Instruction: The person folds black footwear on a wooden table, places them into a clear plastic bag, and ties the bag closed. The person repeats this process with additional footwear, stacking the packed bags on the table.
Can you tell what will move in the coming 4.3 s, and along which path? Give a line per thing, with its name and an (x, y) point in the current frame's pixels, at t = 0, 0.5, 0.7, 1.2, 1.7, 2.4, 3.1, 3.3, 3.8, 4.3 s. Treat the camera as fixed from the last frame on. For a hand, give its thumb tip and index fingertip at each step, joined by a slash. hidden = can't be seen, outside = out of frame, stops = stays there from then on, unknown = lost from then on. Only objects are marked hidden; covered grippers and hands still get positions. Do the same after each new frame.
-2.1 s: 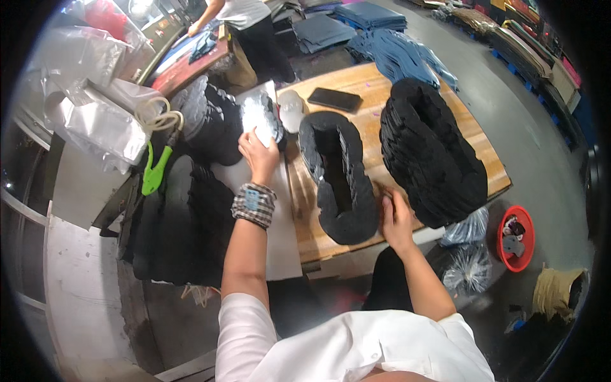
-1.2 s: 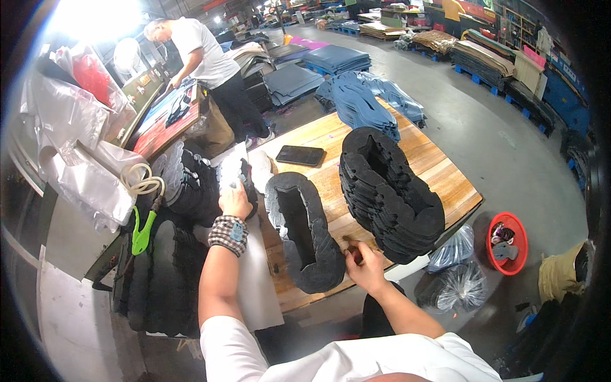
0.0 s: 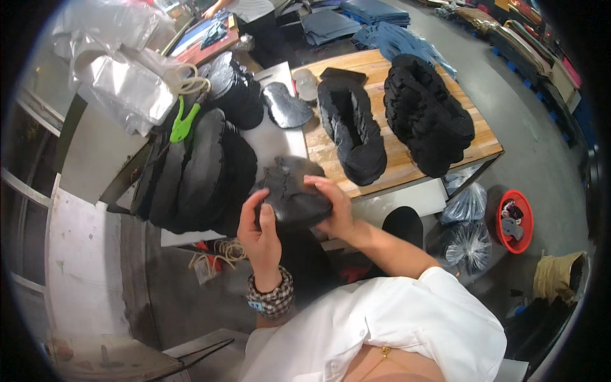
bundle of black die-cut shoe pieces: (291, 194) (289, 141) (273, 149) (282, 150) (293, 167) (295, 185) (285, 200) (298, 196) (314, 231) (327, 222)
left hand: (266, 207)/(253, 187) (299, 178)/(283, 160) (294, 173)/(274, 160) (289, 173)/(281, 159) (288, 177)/(276, 160) (290, 196)/(290, 180) (276, 215)/(266, 201) (288, 219)/(284, 201) (281, 232)/(291, 221) (300, 232)/(305, 216)
right hand: (307, 213)/(315, 185) (297, 154)/(319, 101) (297, 158)/(309, 110) (305, 159)/(300, 128) (314, 161)/(308, 136) (325, 174)/(319, 189) (304, 218)/(308, 210) (309, 204)/(309, 197) (336, 221)/(330, 235) (431, 222)/(405, 223)

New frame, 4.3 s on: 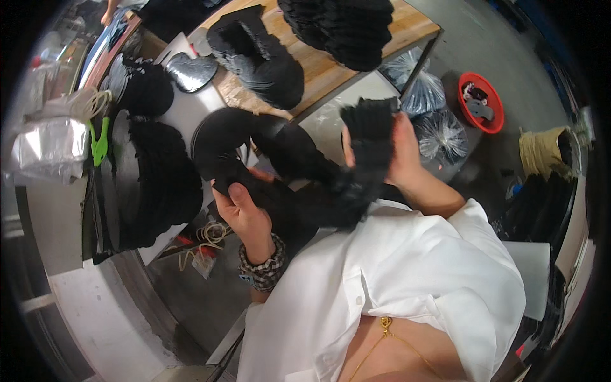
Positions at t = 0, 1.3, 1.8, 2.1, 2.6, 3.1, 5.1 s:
bundle of black die-cut shoe pieces: (258, 162) (362, 124) (362, 136) (376, 148) (238, 50) (245, 50) hidden
bundle of black die-cut shoe pieces: (191, 72) (191, 72) (191, 72) (191, 72) (191, 72) (191, 72) (212, 160)
bunch of black offcut scraps: (363, 158) hidden (580, 158) hidden hidden hidden hidden
left hand: (231, 186)/(234, 167) (363, 146)/(331, 117) (358, 150)/(325, 122) (349, 175)/(319, 136) (170, 87)/(187, 58) (193, 28)/(217, 28) (175, 172)/(172, 162)

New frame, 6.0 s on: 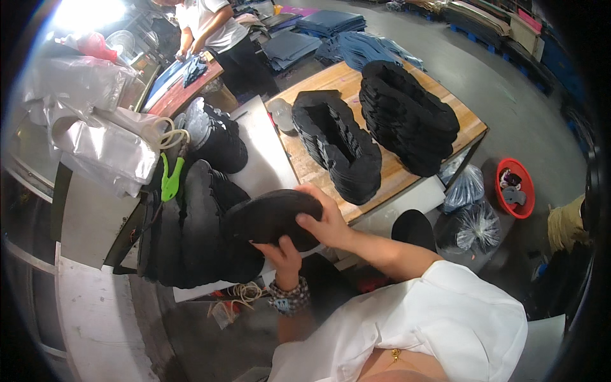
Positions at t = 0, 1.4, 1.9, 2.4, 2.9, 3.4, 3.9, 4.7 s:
bundle of black die-cut shoe pieces: (273, 222) (298, 269) (306, 256) (349, 276) (364, 285) (379, 235) (390, 264) (450, 220)
bunch of black offcut scraps: hidden hidden hidden (398, 285) (574, 249) (581, 237) hidden hidden
left hand: (278, 236)/(243, 225) (265, 279)/(285, 264) (295, 270)/(287, 253) (325, 276)/(318, 275) (379, 259)/(375, 243) (395, 247)/(393, 232) (391, 269)/(389, 254) (419, 240)/(398, 209)
right hand: (289, 216)/(288, 187) (299, 232)/(305, 237) (322, 267)/(330, 253) (401, 281)/(402, 275) unknown

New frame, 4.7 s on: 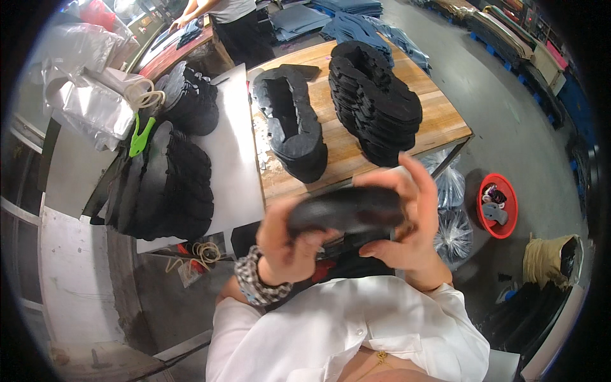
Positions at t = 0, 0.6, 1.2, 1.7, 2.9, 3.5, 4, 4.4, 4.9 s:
tall stack of black shoe upper cutouts: (290, 122) (290, 122) (305, 122) (321, 122) (308, 127) (318, 136) (319, 134) (318, 129) (309, 125)
bundle of black die-cut shoe pieces: (346, 215) (290, 109) hidden hidden hidden hidden hidden hidden hidden
left hand: (315, 228)/(299, 191) (258, 66)/(262, 68) (247, 104)/(257, 110) (270, 113)/(292, 106) (265, 115)/(278, 111) (277, 122)/(296, 114) (278, 120)/(300, 115) (278, 118)/(299, 111) (270, 132)/(288, 127)
right hand: (357, 253)/(393, 156) (314, 135)/(337, 103) (350, 107)/(338, 105) (356, 106)/(332, 106) (325, 111)/(313, 111) (328, 128)/(319, 128) (330, 122)/(317, 123) (332, 115)/(318, 118) (346, 128)/(329, 129)

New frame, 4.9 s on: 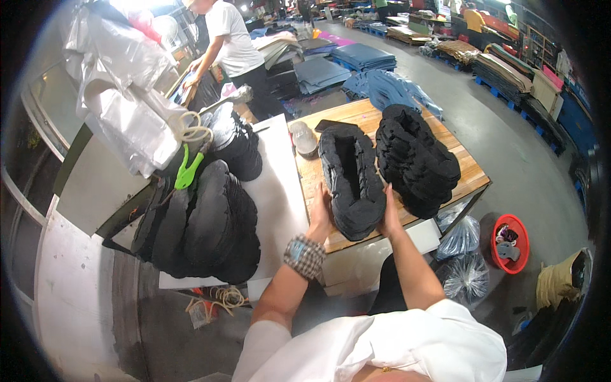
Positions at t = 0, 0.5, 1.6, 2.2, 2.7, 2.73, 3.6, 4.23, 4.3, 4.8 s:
tall stack of black shoe upper cutouts: (352, 180) (346, 182) (340, 176) (341, 171) (336, 177) (336, 178) (337, 221) (332, 221) (330, 224) (317, 230)
left hand: (318, 184)/(333, 181) (323, 196)/(340, 186) (327, 204)/(335, 194) (325, 202)/(329, 192) (326, 207)/(332, 197) (327, 209)/(332, 198) (283, 159)/(283, 157) (332, 155)/(337, 163) (329, 161)/(334, 169) (316, 165)/(322, 169)
right hand: (389, 184)/(370, 185) (377, 196)/(364, 192) (377, 189)/(364, 183) (379, 188)/(367, 197) (380, 194)/(367, 197) (380, 194)/(367, 197) (386, 254)/(380, 254) (378, 230)/(363, 226) (378, 229)/(363, 225) (371, 236)/(354, 237)

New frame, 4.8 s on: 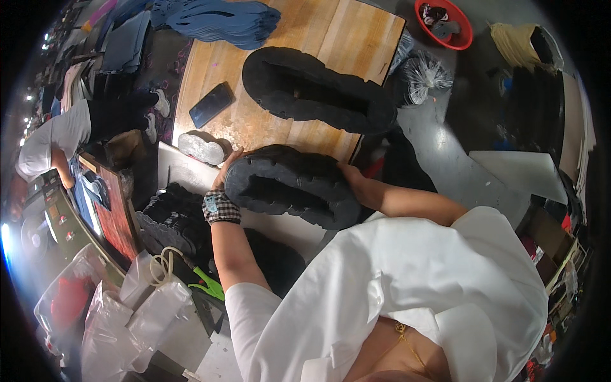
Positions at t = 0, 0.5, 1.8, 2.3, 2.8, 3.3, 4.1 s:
tall stack of black shoe upper cutouts: (292, 187) (297, 189) (290, 191) (333, 188) (422, 158) (447, 114) (371, 52)
left hand: (237, 161)/(242, 150) (246, 171)/(253, 161) (256, 191)/(258, 173) (297, 193)/(295, 175) (408, 163)/(405, 149) (417, 132)/(416, 121) (404, 70)/(402, 61)
right hand: (335, 163)/(322, 171) (330, 163)/(337, 156) (318, 181)/(327, 162) (368, 166)/(370, 152) (445, 118)/(434, 109) (455, 53)/(441, 54) (297, 34)/(301, 43)

